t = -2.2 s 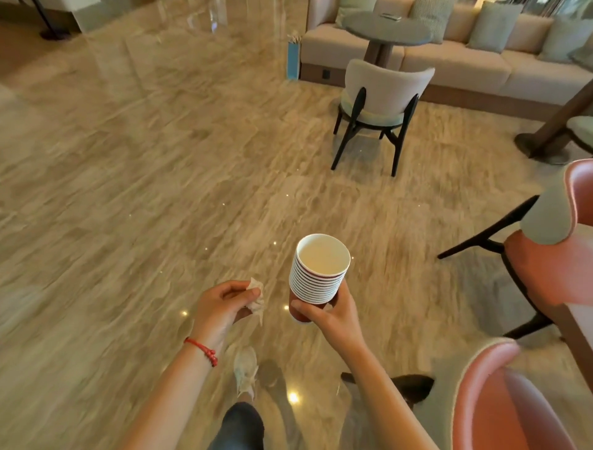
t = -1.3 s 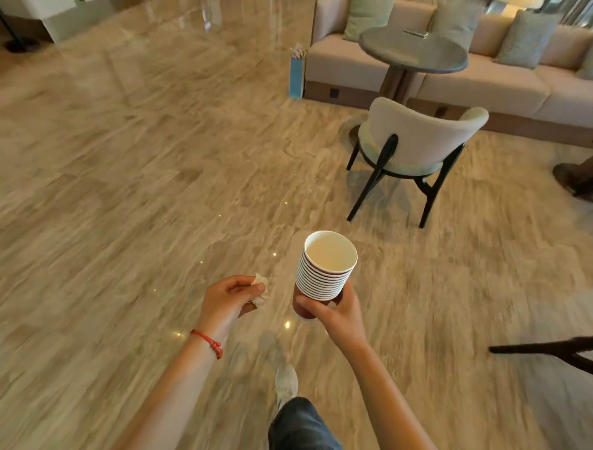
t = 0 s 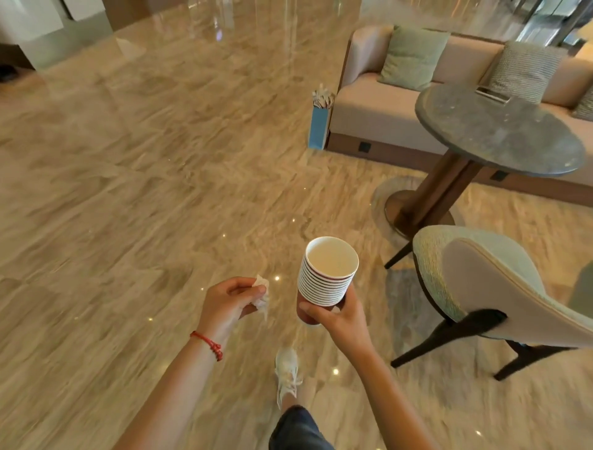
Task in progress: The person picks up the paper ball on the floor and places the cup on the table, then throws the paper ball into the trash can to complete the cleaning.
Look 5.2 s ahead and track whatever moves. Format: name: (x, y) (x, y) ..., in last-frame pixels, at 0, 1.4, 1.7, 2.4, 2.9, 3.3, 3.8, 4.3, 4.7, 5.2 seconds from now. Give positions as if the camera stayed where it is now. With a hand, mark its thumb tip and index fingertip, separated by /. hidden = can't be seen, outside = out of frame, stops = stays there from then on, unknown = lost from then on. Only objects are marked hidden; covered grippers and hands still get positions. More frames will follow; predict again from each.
stack of red paper cups: (325, 279) (286, 62) (292, 39) (289, 7) outside outside outside outside outside outside
crumpled white paper ball: (261, 292) (257, 70) (266, 45) (269, 10) outside outside outside outside outside outside
left hand: (265, 288)/(261, 284) (257, 68)/(256, 66) (267, 43)/(265, 42) (270, 9)/(269, 8) outside outside outside outside outside outside
right hand: (302, 309)/(317, 284) (276, 69)/(284, 64) (283, 47)/(290, 40) (281, 12)/(288, 7) (299, 1)/outside outside outside outside outside outside

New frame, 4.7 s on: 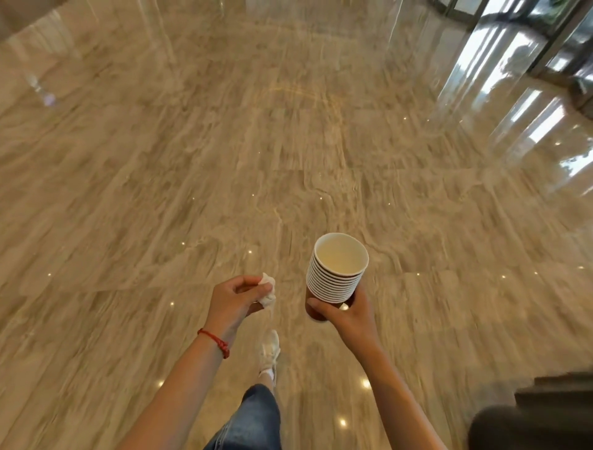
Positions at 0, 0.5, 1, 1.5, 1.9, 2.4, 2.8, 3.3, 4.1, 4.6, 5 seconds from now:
stack of red paper cups: (335, 276) (326, 143) (337, 71) (330, 40) (331, 19) outside outside outside outside outside outside
crumpled white paper ball: (267, 289) (278, 144) (302, 79) (303, 45) (305, 21) outside outside outside outside outside outside
left hand: (270, 286)/(267, 279) (279, 141)/(277, 138) (303, 77)/(302, 75) (304, 44)/(302, 42) (306, 19)/(304, 18) outside outside outside outside outside outside
right hand: (310, 304)/(330, 276) (308, 157)/(322, 145) (325, 78)/(336, 74) (320, 48)/(328, 41) (322, 27)/(329, 18) outside outside outside outside outside outside

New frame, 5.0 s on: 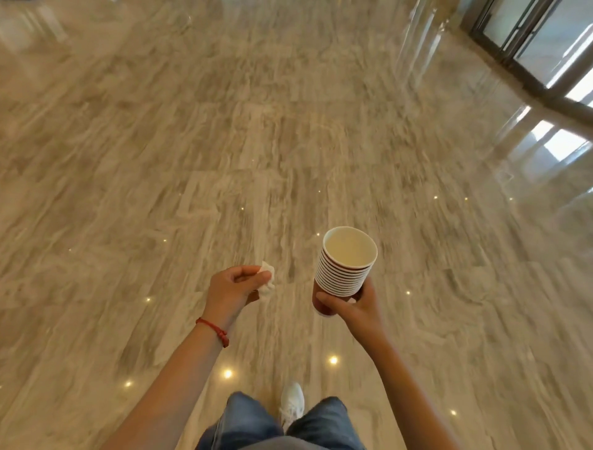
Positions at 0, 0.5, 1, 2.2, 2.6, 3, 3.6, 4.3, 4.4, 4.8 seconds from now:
stack of red paper cups: (342, 271) (327, 131) (336, 69) outside outside outside outside outside outside outside
crumpled white paper ball: (267, 278) (279, 138) (297, 72) outside outside outside outside outside outside outside
left hand: (268, 273)/(265, 270) (280, 135)/(278, 134) (298, 70)/(296, 69) outside outside outside outside outside outside outside
right hand: (319, 298)/(337, 270) (310, 144)/(323, 134) (322, 78)/(332, 72) outside outside outside outside outside outside outside

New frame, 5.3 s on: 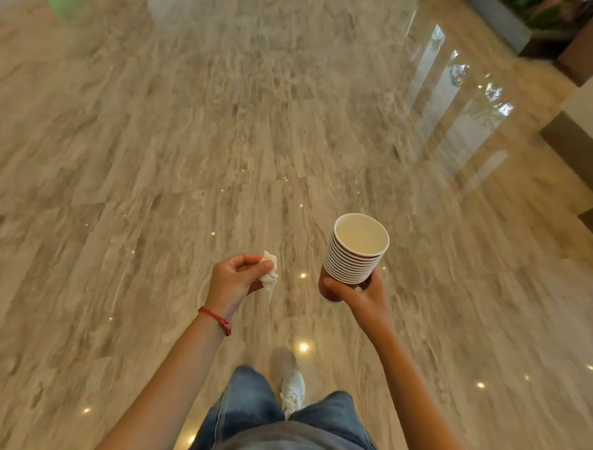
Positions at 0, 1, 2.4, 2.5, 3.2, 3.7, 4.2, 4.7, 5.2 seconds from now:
stack of red paper cups: (351, 257) (361, 60) outside outside outside outside outside outside outside
crumpled white paper ball: (269, 269) (321, 63) outside outside outside outside outside outside outside
left hand: (271, 263)/(266, 258) (323, 59)/(321, 58) outside outside outside outside outside outside outside
right hand: (326, 284)/(343, 257) (346, 69)/(358, 61) outside outside outside outside outside outside outside

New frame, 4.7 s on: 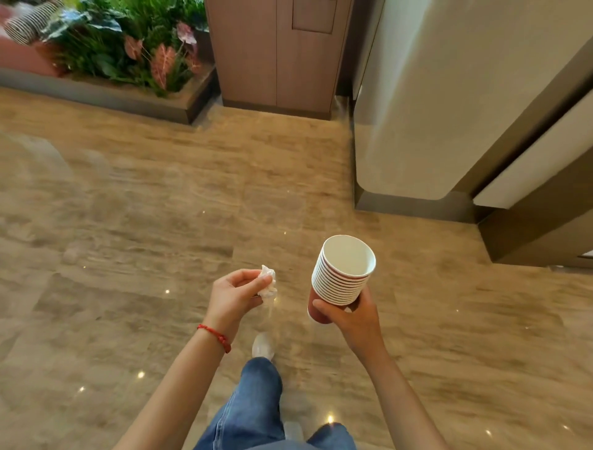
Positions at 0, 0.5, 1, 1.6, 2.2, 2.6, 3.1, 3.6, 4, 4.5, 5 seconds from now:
stack of red paper cups: (339, 278) (322, 150) (333, 83) (335, 31) outside outside outside outside outside outside outside
crumpled white paper ball: (268, 283) (267, 130) (290, 65) (303, 8) outside outside outside stops
left hand: (272, 276)/(271, 275) (271, 121)/(270, 126) (292, 59)/(291, 61) (304, 4)/(304, 4) outside outside outside stops
right hand: (316, 309)/(335, 286) (299, 155)/(311, 138) (315, 76)/(327, 67) (320, 21)/(330, 13) outside outside outside outside outside outside outside

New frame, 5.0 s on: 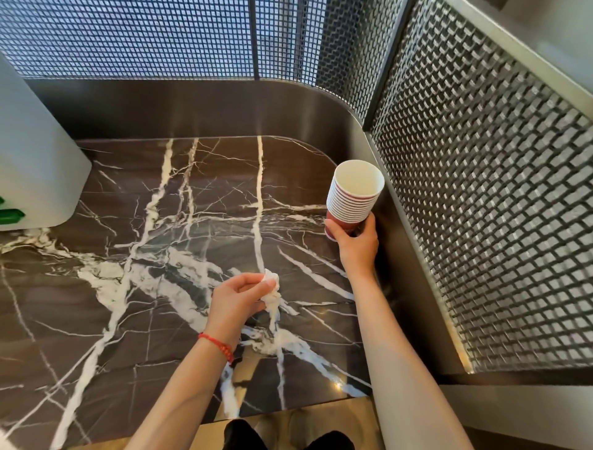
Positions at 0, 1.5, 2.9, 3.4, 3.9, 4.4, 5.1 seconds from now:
crumpled white paper ball: (271, 291) (259, 318) outside (264, 421) (265, 391) (265, 378) hidden
brown wooden trash bin flap: (273, 396) (273, 396) (273, 396) (267, 376) (267, 368) (267, 370) (268, 384)
left hand: (274, 277)/(270, 278) (259, 305)/(258, 305) outside (263, 410)/(261, 407) (264, 384)/(260, 380) (261, 379)/(258, 373) (258, 410)/(256, 402)
right hand: (325, 221)/(353, 205) (318, 295)/(338, 266) outside/(299, 415) (296, 416)/(299, 384) (296, 404)/(299, 374) (295, 406)/(299, 377) (295, 423)/(299, 389)

